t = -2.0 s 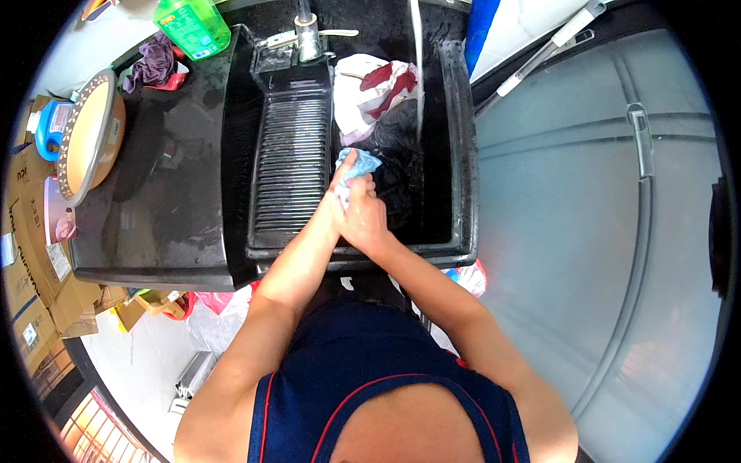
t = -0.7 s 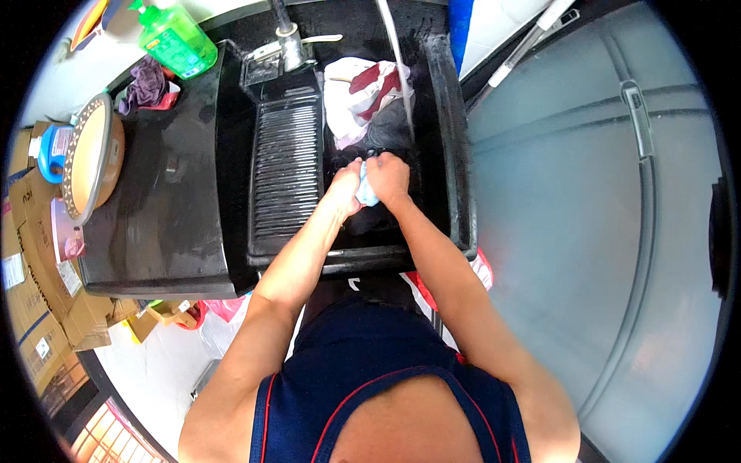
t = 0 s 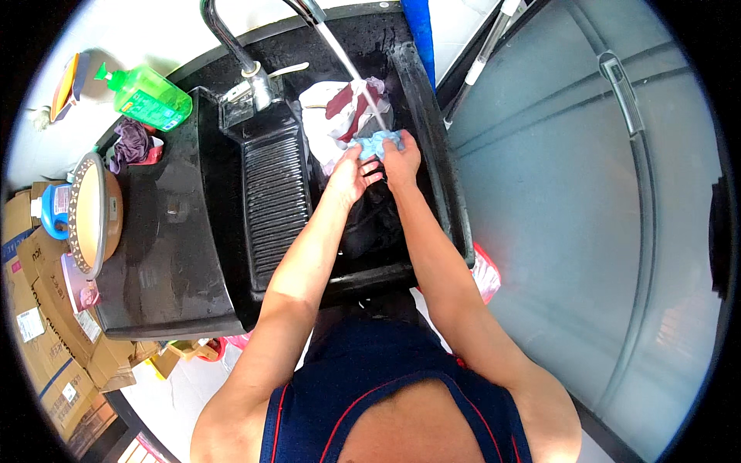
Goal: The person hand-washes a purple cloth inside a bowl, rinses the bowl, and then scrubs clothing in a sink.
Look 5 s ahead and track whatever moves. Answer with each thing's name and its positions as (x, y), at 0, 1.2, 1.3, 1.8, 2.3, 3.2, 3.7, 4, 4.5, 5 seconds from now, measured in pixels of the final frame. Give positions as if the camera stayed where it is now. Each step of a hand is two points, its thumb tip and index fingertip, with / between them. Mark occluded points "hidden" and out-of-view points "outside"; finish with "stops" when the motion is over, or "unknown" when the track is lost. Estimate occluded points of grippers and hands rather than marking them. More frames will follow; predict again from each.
light blue cloth: (376, 145) (375, 143) (378, 145) (362, 164) (344, 199) (362, 181) (338, 185) (344, 208) (356, 205) (353, 198)
left hand: (359, 144)/(368, 145) (367, 141)/(371, 142) (370, 130)/(385, 138) (359, 145)/(369, 155) (325, 165)/(332, 173) (328, 171)/(331, 180) (322, 177)/(336, 186) (333, 177)/(343, 174) (329, 180)/(344, 181) (333, 166)/(349, 168)
right hand: (388, 141)/(399, 132) (395, 123)/(393, 124) (392, 126)/(390, 127) (343, 171)/(353, 177) (377, 168)/(381, 172) (386, 172)/(380, 165) (319, 195)/(332, 198) (348, 190)/(350, 186) (374, 160)/(382, 168) (368, 193)/(363, 186)

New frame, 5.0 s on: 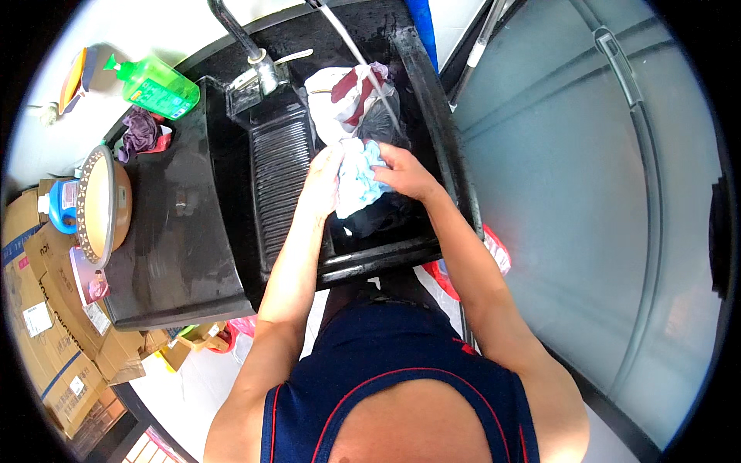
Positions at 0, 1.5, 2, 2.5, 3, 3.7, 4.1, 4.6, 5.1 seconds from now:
light blue cloth: (359, 176) (360, 149) (343, 163) (364, 193) (364, 157) (354, 158) (348, 156) (326, 174) (338, 168)
left hand: (338, 144)/(354, 146) (315, 151)/(325, 151) (336, 164)/(348, 163) (352, 162)/(359, 166) (339, 164)/(329, 138) (307, 131)/(325, 141) (314, 157)/(313, 163) (307, 144)/(315, 147) (293, 148)/(310, 150)
right hand: (374, 171)/(369, 165) (387, 142)/(382, 133) (337, 166)/(347, 167) (352, 154)/(362, 154) (368, 126)/(355, 132) (369, 120)/(368, 128) (383, 124)/(383, 123) (347, 169)/(353, 152) (374, 133)/(380, 137)

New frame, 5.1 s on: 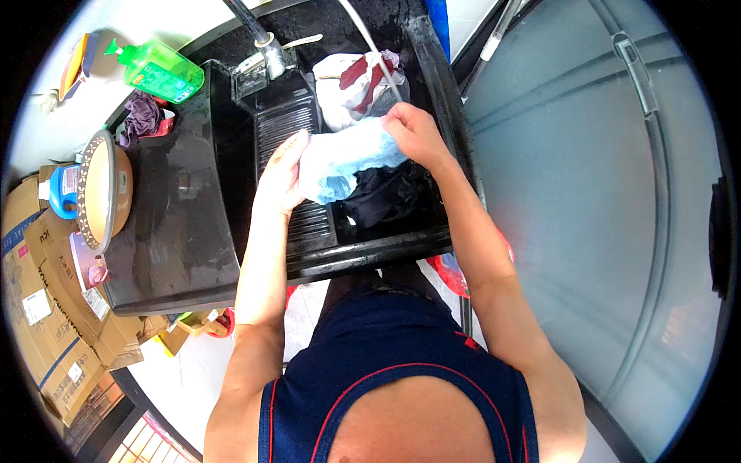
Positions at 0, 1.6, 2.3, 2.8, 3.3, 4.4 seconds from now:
light blue cloth: (345, 156) (361, 145) (358, 152) (363, 140) (356, 138) (370, 151)
left hand: (300, 134)/(317, 136) (323, 147)/(327, 149) (333, 138)/(351, 146) (342, 135)/(356, 135) (323, 127)/(331, 125) (331, 127)/(340, 137)
right hand: (384, 121)/(389, 126) (388, 112)/(374, 108) (338, 166)/(337, 175) (347, 149)/(356, 163) (369, 128)/(367, 135) (379, 117)/(367, 118)

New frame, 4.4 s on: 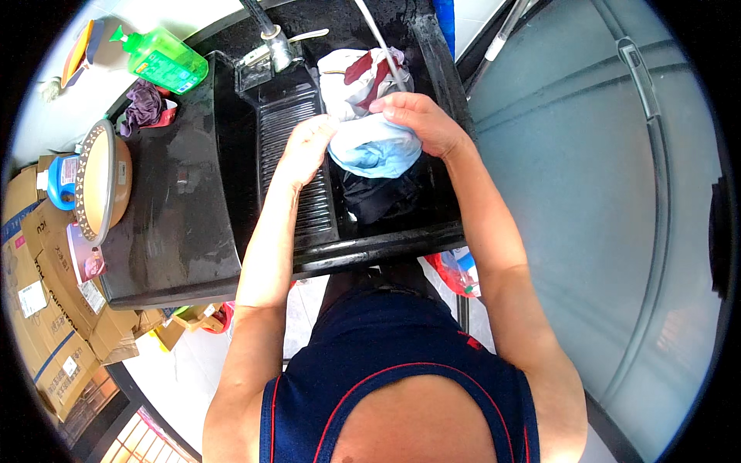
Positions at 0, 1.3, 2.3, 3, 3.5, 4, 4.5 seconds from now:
light blue cloth: (374, 146) (362, 132) (351, 143) (365, 176) (367, 173) (361, 178) (390, 138)
left hand: (336, 121)/(345, 132) (310, 113)/(322, 117) (323, 122)/(330, 122) (345, 121)/(358, 127) (353, 108)/(365, 111) (358, 102)/(366, 110) (390, 91)/(399, 97)
right hand: (385, 113)/(372, 113) (388, 94)/(382, 102) (383, 116)/(368, 114) (354, 111)/(358, 125) (360, 108)/(363, 125) (357, 125)/(366, 143) (414, 97)/(402, 106)

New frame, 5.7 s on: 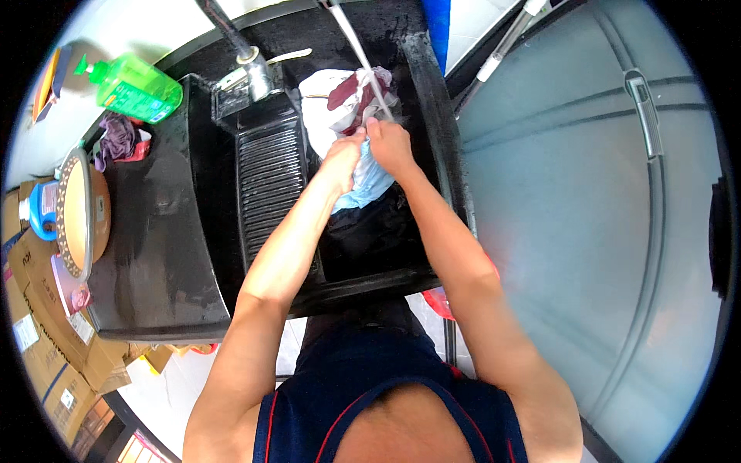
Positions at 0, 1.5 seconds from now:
light blue cloth: (366, 179) (354, 160)
left hand: (359, 126)/(366, 134) (316, 128)/(340, 134)
right hand: (375, 119)/(377, 135) (396, 144)/(392, 151)

